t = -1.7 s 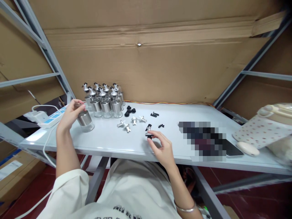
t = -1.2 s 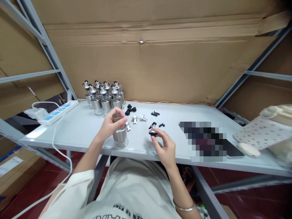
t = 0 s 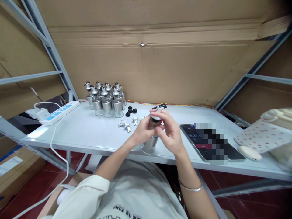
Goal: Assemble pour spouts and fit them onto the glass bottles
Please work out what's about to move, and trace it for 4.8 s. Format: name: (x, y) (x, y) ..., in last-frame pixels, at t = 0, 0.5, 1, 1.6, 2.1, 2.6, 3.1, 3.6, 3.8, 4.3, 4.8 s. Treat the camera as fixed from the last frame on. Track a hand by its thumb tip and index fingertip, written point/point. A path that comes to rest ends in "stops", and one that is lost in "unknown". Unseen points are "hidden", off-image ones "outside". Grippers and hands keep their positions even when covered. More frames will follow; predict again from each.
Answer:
glass bottle with steel sleeve: (150, 141) (149, 141) (149, 141) (148, 141) (148, 141) (147, 143) (116, 129) (90, 117) (86, 111) (89, 106) (88, 108)
assembled silver and black pour spout: (157, 112) (156, 113) (157, 113) (156, 115) (155, 117) (154, 118) (112, 108) (83, 99) (80, 95) (83, 92) (82, 92)
left hand: (167, 129)/(162, 119) (147, 113)/(161, 120) (154, 111)/(161, 124) (153, 115)/(157, 124) (152, 117)/(156, 126) (151, 117)/(156, 125) (118, 106)/(112, 106) (85, 101)/(86, 103) (81, 96)/(82, 96) (81, 93)/(84, 92) (105, 99)/(107, 95)
right hand: (156, 126)/(150, 114) (150, 127)/(150, 116) (149, 127)/(156, 118) (149, 126)/(152, 119) (150, 126)/(151, 122) (149, 130)/(151, 121) (159, 130)/(164, 123) (157, 130)/(162, 123) (157, 131)/(161, 124) (137, 111)/(135, 110) (123, 94)/(120, 86)

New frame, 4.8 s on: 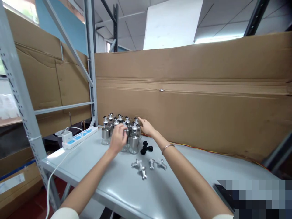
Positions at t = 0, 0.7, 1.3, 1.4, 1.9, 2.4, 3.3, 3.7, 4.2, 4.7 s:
glass bottle with steel sleeve: hidden (145, 121) (133, 139) (133, 140) (134, 143) stops
glass bottle with steel sleeve: hidden hidden hidden hidden hidden hidden (127, 103) (123, 134) (124, 138) (123, 140)
left hand: (124, 132)/(127, 128) (132, 143)/(136, 139) (124, 136)/(123, 131) (125, 135)/(122, 129) (127, 138)/(125, 130) (122, 141)/(126, 132) (123, 140)/(124, 137) (116, 139)/(119, 139) (120, 143)/(120, 138) (119, 126)/(119, 124)
right hand: (141, 127)/(138, 119) (151, 114)/(153, 112) (135, 128)/(135, 125) (134, 130)/(134, 127) (133, 134)/(135, 128) (131, 117)/(131, 117) (134, 91)/(134, 90) (127, 119)/(128, 120) (124, 128)/(124, 128) (123, 128)/(124, 124)

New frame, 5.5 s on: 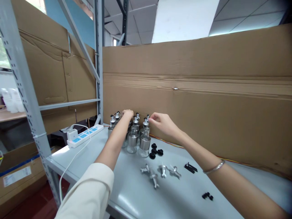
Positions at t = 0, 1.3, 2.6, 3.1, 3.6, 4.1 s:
left hand: (133, 116)/(131, 114) (125, 122)/(125, 123) (125, 112)/(123, 110) (125, 116)/(125, 115) (121, 103)/(125, 103) (110, 99)/(110, 96)
right hand: (150, 119)/(150, 122) (147, 131)/(146, 135) (145, 145)/(145, 149) (151, 144)/(150, 146) (154, 147)/(153, 149) (148, 159)/(147, 161)

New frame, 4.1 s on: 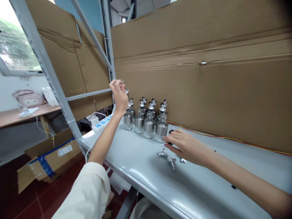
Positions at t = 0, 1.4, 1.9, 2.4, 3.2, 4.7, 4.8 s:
glass bottle with steel sleeve: (123, 90) (130, 120) (129, 121) (128, 122) (129, 120) stops
silver spout body: (197, 158) (197, 158) (197, 158) (197, 158) (197, 158) (205, 158) (206, 160)
left hand: (123, 84)/(123, 81) (124, 106)/(124, 106) (125, 107)/(131, 112) (127, 105)/(133, 108) (131, 123)/(129, 109) (203, 175)/(203, 172) (200, 170)/(204, 166)
right hand: (166, 142)/(165, 144) (173, 113)/(161, 115) (171, 113)/(159, 116) (172, 111)/(163, 110) (148, 140)/(139, 132) (207, 167)/(206, 165) (212, 167)/(206, 163)

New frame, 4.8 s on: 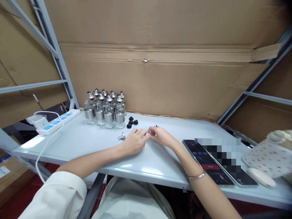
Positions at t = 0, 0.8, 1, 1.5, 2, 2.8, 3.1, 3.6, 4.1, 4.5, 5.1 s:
silver spout body: (148, 133) (152, 143) (153, 147) (154, 145) (162, 150) (158, 144) (157, 143) (155, 139) stops
small black spout cap: hidden hidden hidden hidden hidden hidden (162, 141) (159, 130) (158, 131) (158, 131) (159, 135)
left hand: (145, 141)/(147, 137) (154, 149)/(151, 144) (155, 158)/(157, 150) (155, 157)/(156, 150) (163, 164)/(163, 154) (160, 158)/(161, 150) (157, 151)/(161, 146) (156, 148)/(159, 141) (156, 145)/(158, 140) (154, 145)/(157, 141) (154, 147)/(158, 144)
right hand: (151, 136)/(149, 135) (151, 137)/(157, 144) (150, 139)/(159, 146) (153, 132)/(154, 138) (162, 125)/(161, 128) (164, 143)/(161, 142) (164, 142)/(162, 142) (160, 130)/(160, 129) (159, 133)/(158, 131) (159, 133)/(158, 132) (159, 136)/(158, 134)

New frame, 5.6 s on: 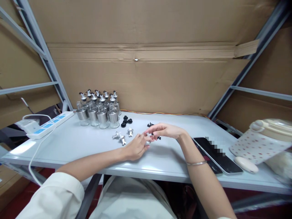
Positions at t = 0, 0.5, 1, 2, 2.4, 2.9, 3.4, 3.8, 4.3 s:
silver spout body: (148, 139) (149, 139) (149, 142) (150, 142) (149, 141) (146, 138) (145, 132) stops
small black spout cap: (152, 134) (151, 134) (152, 135) (152, 137) (151, 136) (147, 130) (142, 125) (142, 124) (144, 124)
black ribbed stopper: (130, 121) (130, 121) (130, 121) (130, 121) (130, 121) (145, 129) (149, 139) stops
left hand: (148, 146)/(152, 143) (148, 145)/(152, 142) (151, 149)/(152, 143) (152, 153)/(152, 146) (152, 153)/(152, 145) (148, 144)/(148, 135) (150, 144)/(147, 130) (149, 142)/(147, 127) (144, 137)/(148, 131)
right hand: (153, 136)/(145, 135) (153, 136)/(148, 135) (160, 119)/(156, 120) (135, 123)/(129, 119) (133, 123)/(128, 123) (143, 127)/(143, 130) (152, 141)/(152, 137) (151, 140)/(145, 132) (151, 143)/(147, 134)

